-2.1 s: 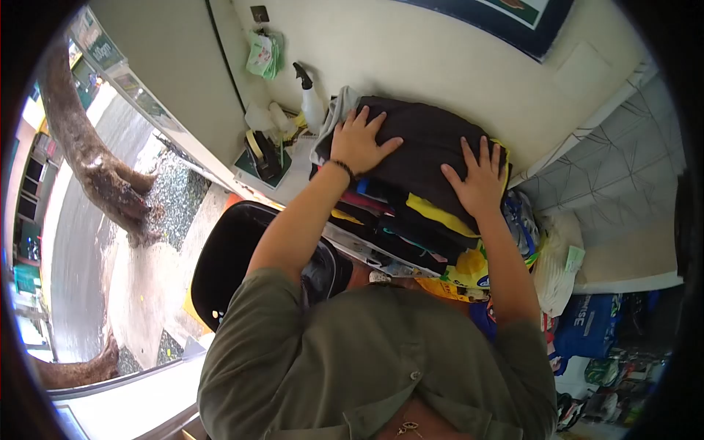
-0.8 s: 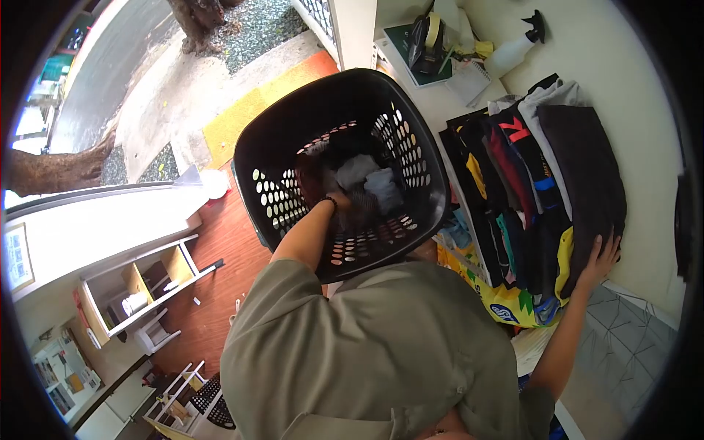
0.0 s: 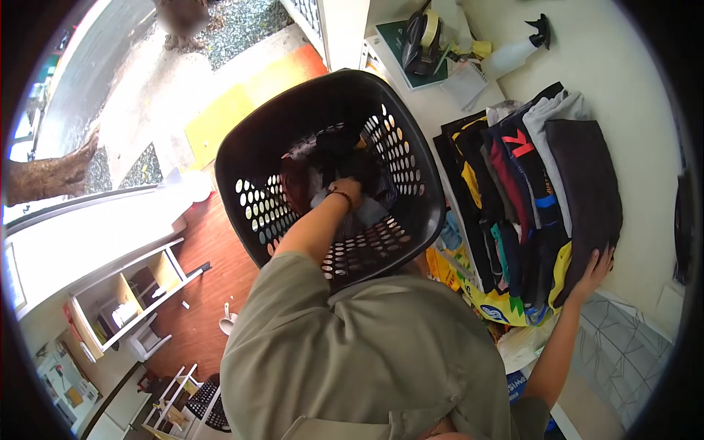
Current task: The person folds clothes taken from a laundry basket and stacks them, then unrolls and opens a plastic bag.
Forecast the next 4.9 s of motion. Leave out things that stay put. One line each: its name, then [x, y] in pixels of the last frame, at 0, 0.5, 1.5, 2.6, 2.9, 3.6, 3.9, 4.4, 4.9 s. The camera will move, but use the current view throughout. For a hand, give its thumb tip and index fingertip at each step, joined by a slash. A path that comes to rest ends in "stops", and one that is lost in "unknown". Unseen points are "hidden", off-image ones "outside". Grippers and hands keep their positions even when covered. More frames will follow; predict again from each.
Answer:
olive green garment: hidden hidden hidden [349, 208] [384, 176] [496, 246] [534, 285] [646, 271] [600, 246]
left hand: [355, 202]/[353, 191] [341, 176]/[338, 165] [376, 197]/[385, 190] [354, 207]/[358, 192] [380, 178]/[372, 161] [482, 247]/[475, 176] [544, 325]/[557, 254] [524, 238]/[529, 186] [402, 170]/[395, 154]
right hand: [598, 251]/[607, 241] [597, 252]/[607, 243] [598, 253]/[608, 243] [598, 250]/[607, 239] [597, 248]/[609, 239] [535, 249]/[551, 189] [490, 294]/[523, 233] [666, 307]/[661, 277] [631, 270]/[649, 285]

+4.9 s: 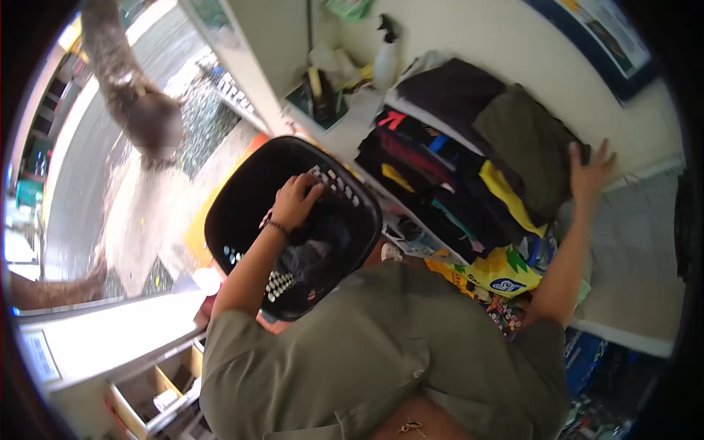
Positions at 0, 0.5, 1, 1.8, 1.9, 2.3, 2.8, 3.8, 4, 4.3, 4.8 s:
dark brown garment: hidden hidden hidden hidden hidden [311, 227] [283, 255] [324, 186] [417, 54] [447, 87] [454, 92]
light blue garment: hidden hidden hidden hidden hidden [307, 202] [265, 207] [307, 240] [316, 232] stops
left hand: [320, 188]/[314, 180] [326, 268]/[330, 258] [340, 243]/[348, 235] [315, 238]/[314, 236] [307, 241]/[308, 239] [296, 232]/[289, 222] [273, 248]/[262, 245] [270, 236]/[268, 235] [285, 227]/[280, 225] [298, 222]/[291, 219] [299, 216]/[290, 213]
right hand: [577, 142]/[607, 139] [521, 143]/[533, 126] [518, 151]/[535, 127] [520, 147]/[533, 127] [521, 144]/[534, 126] [521, 139]/[532, 122] [313, 242]/[297, 219] [346, 155]/[339, 143] [460, 71]/[448, 60] [462, 93]/[449, 93] [481, 37]/[482, 12]

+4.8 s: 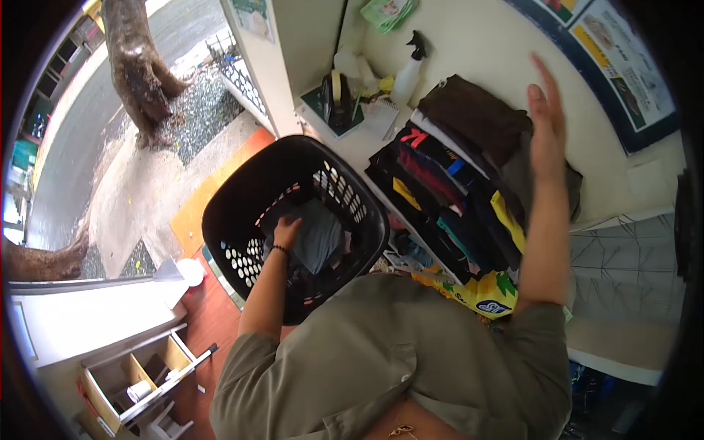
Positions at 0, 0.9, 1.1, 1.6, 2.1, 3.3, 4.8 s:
light blue garment: [317, 234] [317, 228] [305, 206] [432, 231] [664, 168] [537, 192] [540, 194]
gray towel: hidden hidden hidden hidden [485, 310] hidden [280, 237]
left hand: [299, 219]/[289, 215] [310, 215]/[308, 210] [308, 201]/[311, 188] [412, 259]/[445, 193] unknown

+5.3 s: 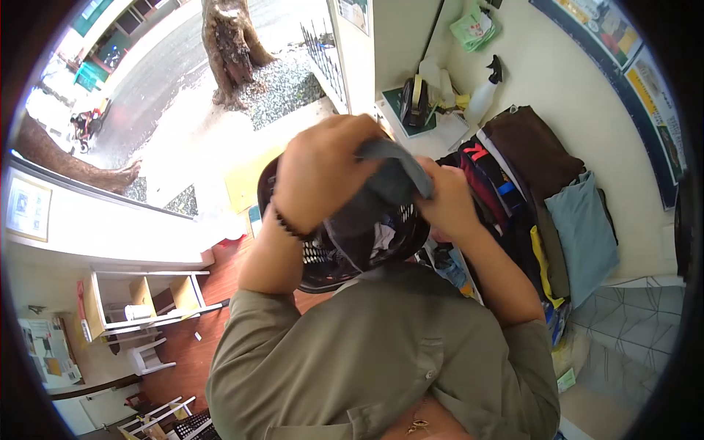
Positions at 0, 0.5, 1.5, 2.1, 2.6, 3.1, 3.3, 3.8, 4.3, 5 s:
black plastic laundry basket: [341, 225] [341, 225] [341, 225] [341, 225] [341, 225] [341, 225] [341, 225] [341, 225] [298, 166] [315, 168]
gray towel: [380, 196] [414, 183] [604, 112] [545, 156] stops
left hand: [377, 154]/[375, 137] [358, 155]/[365, 152] [534, 33]/[536, 18] [427, 192]/[432, 188] [357, 324]/[355, 324] [349, 348]/[346, 349] [334, 377]/[332, 378] [278, 256]/[261, 244] [284, 235]/[281, 221] [283, 229]/[282, 218]
right hand: [411, 195]/[413, 163] [459, 174]/[459, 154] unknown

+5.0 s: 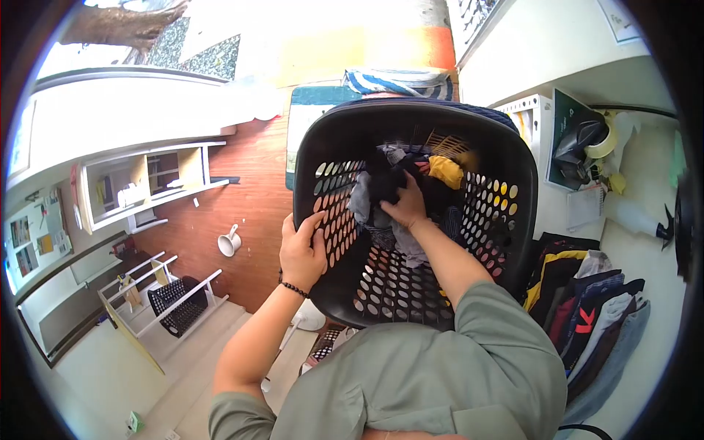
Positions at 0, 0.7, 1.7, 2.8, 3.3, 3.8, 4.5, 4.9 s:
black plastic laundry basket: [414, 216] [414, 213] [411, 211] [403, 218] [412, 231] [420, 234] stops
salmon pink garment: hidden [414, 167] hidden hidden [441, 243] [396, 338] [331, 336] [364, 321]
left hand: [318, 230]/[321, 214] [318, 230]/[320, 215] [318, 230]/[321, 216] [307, 232]/[308, 217] [318, 236]/[319, 221] [327, 300]/[372, 284] [387, 357]/[406, 334] [337, 282]/[376, 277]
right hand: [383, 200]/[393, 191] [383, 197]/[392, 168] [411, 171]/[412, 167] [419, 197]/[414, 182] [465, 274]/[482, 244] [434, 387]/[456, 355] [369, 371]/[374, 363] [357, 359]/[376, 353]

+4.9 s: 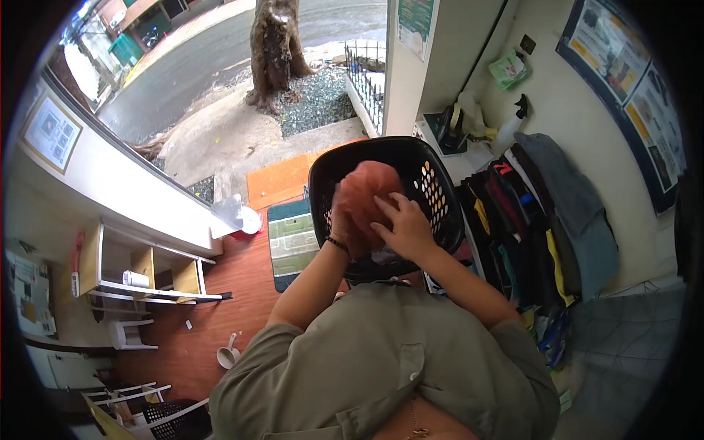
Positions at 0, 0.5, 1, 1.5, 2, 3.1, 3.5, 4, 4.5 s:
black plastic laundry basket: [385, 209] [385, 209] [385, 209] [385, 209] [389, 205] [384, 208] [383, 206] [379, 198] [385, 190]
salmon pink garment: [368, 203] [431, 224] [602, 209] [594, 227] stops
navy blue garment: hidden hidden hidden hidden hidden [396, 194] [387, 197] [400, 168] [400, 204]
left hand: [346, 193]/[365, 190] [415, 284]/[448, 258] [418, 271]/[437, 232] [393, 256]/[402, 227] [367, 240]/[374, 226] [332, 233]/[327, 218] [331, 233]/[328, 218] [338, 227]/[328, 207] [388, 207]/[391, 199]
right hand: [376, 227]/[380, 195] [411, 240]/[403, 218] [630, 234]/[627, 205] [612, 251]/[611, 248] [578, 218]/[594, 213] [397, 213]/[395, 197] [388, 205]/[382, 198] [412, 157]/[397, 159] [424, 182]/[408, 188]

